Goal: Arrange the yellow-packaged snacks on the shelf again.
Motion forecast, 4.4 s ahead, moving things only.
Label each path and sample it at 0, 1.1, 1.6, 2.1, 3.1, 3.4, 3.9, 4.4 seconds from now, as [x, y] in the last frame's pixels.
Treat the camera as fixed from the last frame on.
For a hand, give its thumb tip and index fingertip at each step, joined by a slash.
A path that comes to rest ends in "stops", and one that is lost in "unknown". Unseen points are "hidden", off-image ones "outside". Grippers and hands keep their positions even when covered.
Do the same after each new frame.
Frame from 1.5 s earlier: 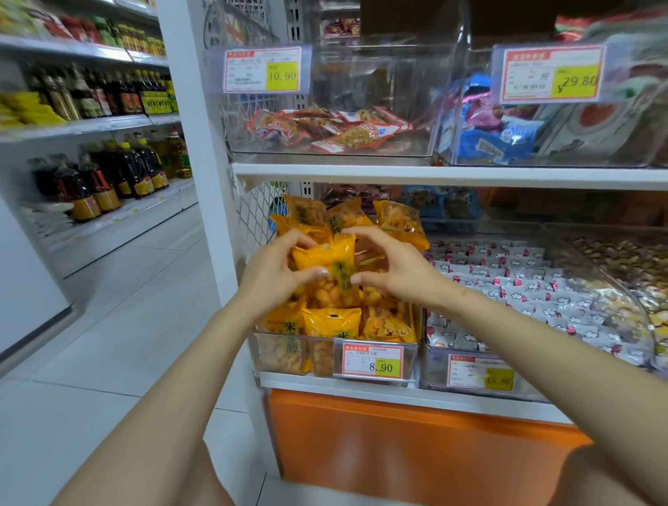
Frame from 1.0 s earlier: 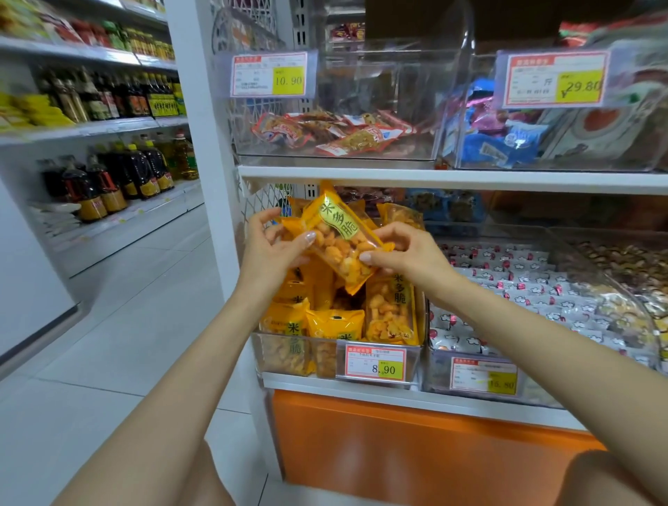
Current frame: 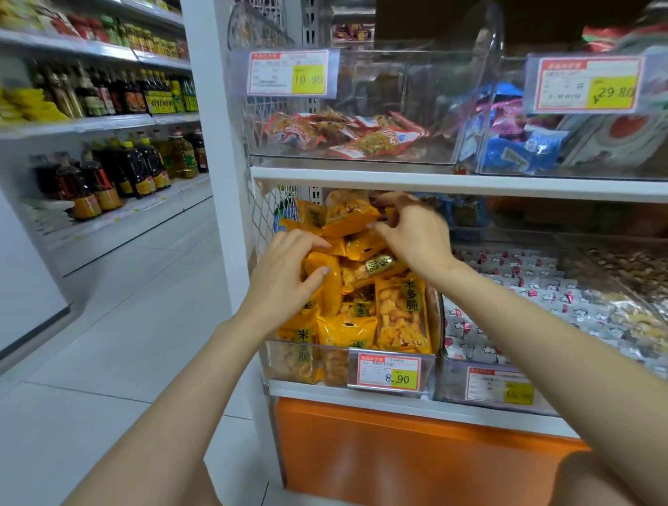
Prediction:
yellow snack packet: [402, 313] [402, 313] [402, 313] [402, 313] [402, 313] [400, 317] [411, 304] [422, 259]
yellow snack packet: [326, 282] hidden [329, 294] [327, 295] [356, 302] stops
right hand: [368, 216]/[377, 196] [366, 317]/[347, 296] [370, 332]/[340, 295] [372, 324]/[341, 296] [373, 311]/[366, 282] [384, 319]/[377, 269] [398, 297]/[392, 256] [425, 230]/[435, 206]

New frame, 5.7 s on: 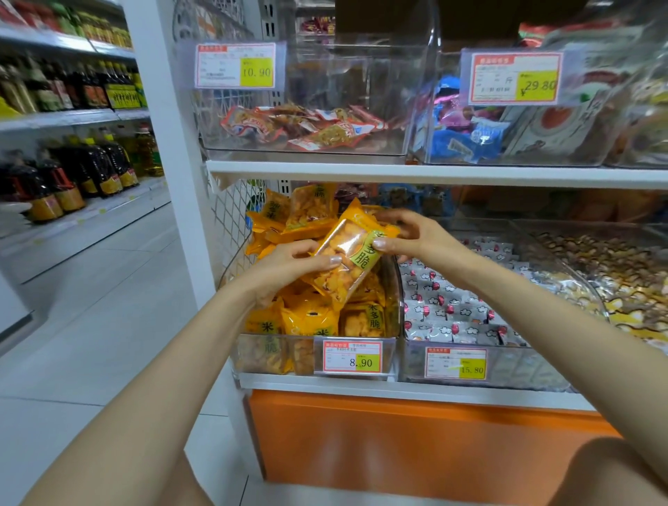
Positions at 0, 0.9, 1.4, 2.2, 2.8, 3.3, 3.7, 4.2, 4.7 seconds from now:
yellow snack packet: [350, 254] [325, 285] [314, 283] [312, 278] [362, 262] [390, 242] [367, 273] [361, 293] [359, 295]
yellow snack packet: hidden hidden hidden hidden hidden hidden [320, 287] [322, 288] [310, 296]
left hand: [348, 268]/[342, 260] [310, 296]/[312, 259] [311, 293]/[310, 259] [312, 285]/[308, 254] [361, 286]/[358, 235] [346, 315]/[352, 303] [313, 283]/[311, 263] [321, 292]/[321, 270] [303, 291]/[305, 293]
right hand: [373, 243]/[372, 217] [373, 278]/[361, 272] [379, 323]/[361, 294] [357, 321]/[350, 308] [372, 244]/[377, 238] [398, 248]/[414, 209] [367, 275]/[360, 238] [364, 296]/[354, 283] [373, 287]/[350, 280]

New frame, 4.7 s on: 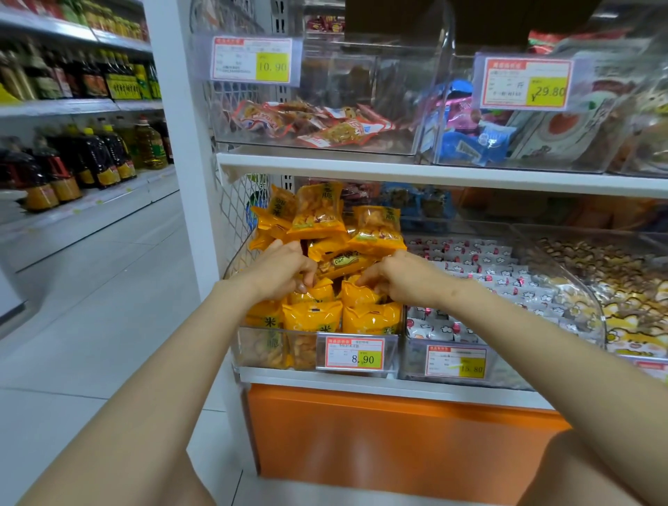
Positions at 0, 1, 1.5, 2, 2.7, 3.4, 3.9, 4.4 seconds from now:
yellow snack packet: [317, 211] [317, 211] [317, 211] [317, 211] [314, 236] [289, 254] [288, 257] [291, 264]
yellow snack packet: [376, 230] [379, 229] [371, 235] [360, 250] [379, 247] [385, 237] [355, 218] [316, 220]
left hand: [306, 287]/[308, 289] [352, 291]/[351, 299] [354, 294]/[363, 288] [353, 298]/[361, 293] [311, 254]/[312, 212] [298, 271]/[268, 240] [301, 262]/[276, 247] [285, 277]/[286, 250]
right hand: [376, 285]/[352, 278] [382, 218]/[400, 207] [369, 236]/[383, 189] [363, 257]/[370, 222] [375, 251]/[394, 230] [385, 234]/[406, 212] [361, 201]/[375, 204] [328, 211]/[348, 201]

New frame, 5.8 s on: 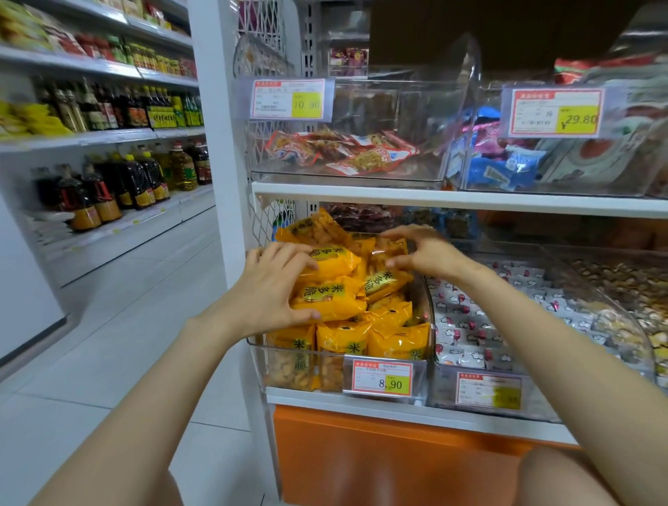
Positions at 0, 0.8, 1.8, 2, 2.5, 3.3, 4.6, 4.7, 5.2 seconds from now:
yellow snack packet: [326, 298] [354, 299] hidden hidden hidden hidden [346, 312] [345, 312] [341, 315]
yellow snack packet: [326, 263] [301, 262] stops
yellow snack packet: [384, 284] [384, 284] [392, 271] [389, 268] [397, 270] [316, 236] stops
left hand: [324, 314]/[317, 268] [385, 317]/[387, 269] [382, 319]/[377, 292] [382, 316]/[380, 287] [385, 310]/[374, 288] [385, 300]/[374, 284] [375, 289]/[368, 285] [376, 289]/[369, 285] [379, 285]/[378, 271]
right hand: [383, 263]/[378, 233] [381, 282]/[379, 238] [408, 273]/[397, 225] [397, 284]/[385, 235] [404, 278]/[405, 242] [338, 237]/[343, 221] [382, 294]/[372, 265] [381, 288]/[377, 262] [384, 284]/[380, 254]

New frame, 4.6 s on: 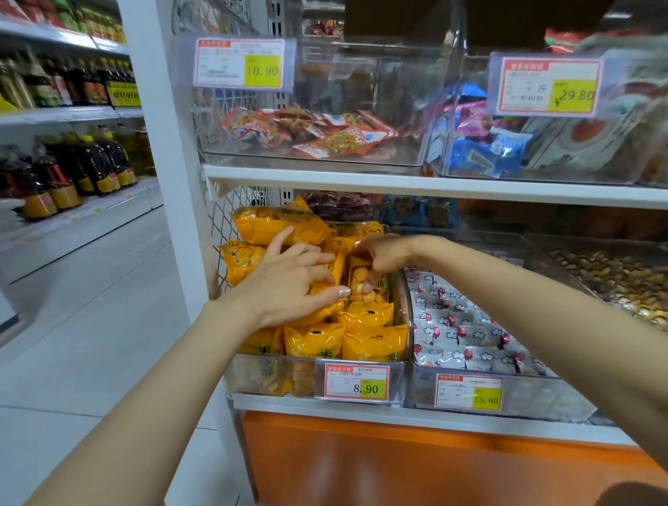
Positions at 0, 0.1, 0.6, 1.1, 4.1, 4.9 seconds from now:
yellow snack packet: [322, 307] [321, 306] [317, 310] [296, 311] stops
yellow snack packet: [365, 280] [368, 279] [369, 273] [405, 247] [467, 251] [382, 244]
left hand: [348, 288]/[343, 280] [349, 288]/[344, 280] [354, 281]/[353, 266] [387, 288]/[365, 222] [353, 296]/[368, 283] [353, 297]/[368, 286]
right hand: [358, 288]/[349, 257] [357, 283]/[354, 254] [360, 279]/[356, 246] [419, 227]/[424, 226] [456, 251]/[477, 231] [372, 263]/[376, 231]

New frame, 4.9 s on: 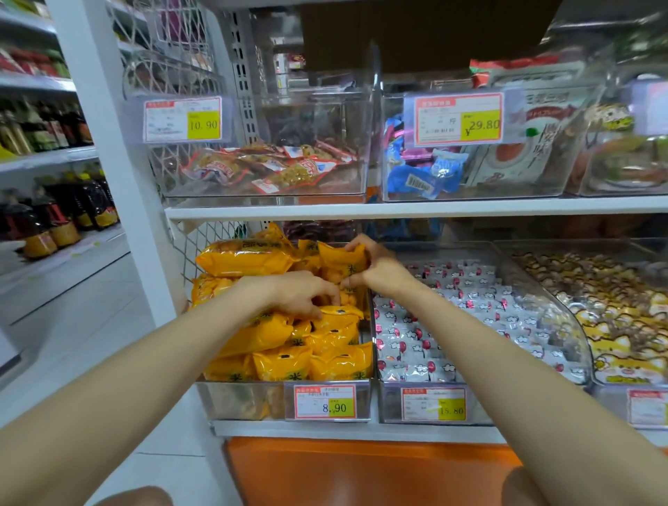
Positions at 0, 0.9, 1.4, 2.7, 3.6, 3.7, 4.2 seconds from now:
yellow snack packet: [342, 266] [343, 299] stops
yellow snack packet: hidden [319, 257] [313, 239] [330, 268] [336, 271] [335, 271] [345, 269]
left hand: [325, 317]/[340, 305] [326, 311]/[340, 304] [325, 311]/[340, 303] [326, 311]/[335, 299] [324, 314]/[335, 301] [324, 314]/[336, 301] [338, 303]/[341, 272]
right hand: [341, 283]/[343, 252] [325, 266]/[325, 239] [325, 256]/[329, 236] [331, 282]/[334, 250] [344, 285]/[332, 269] [344, 285]/[331, 271] [336, 255]/[338, 257]

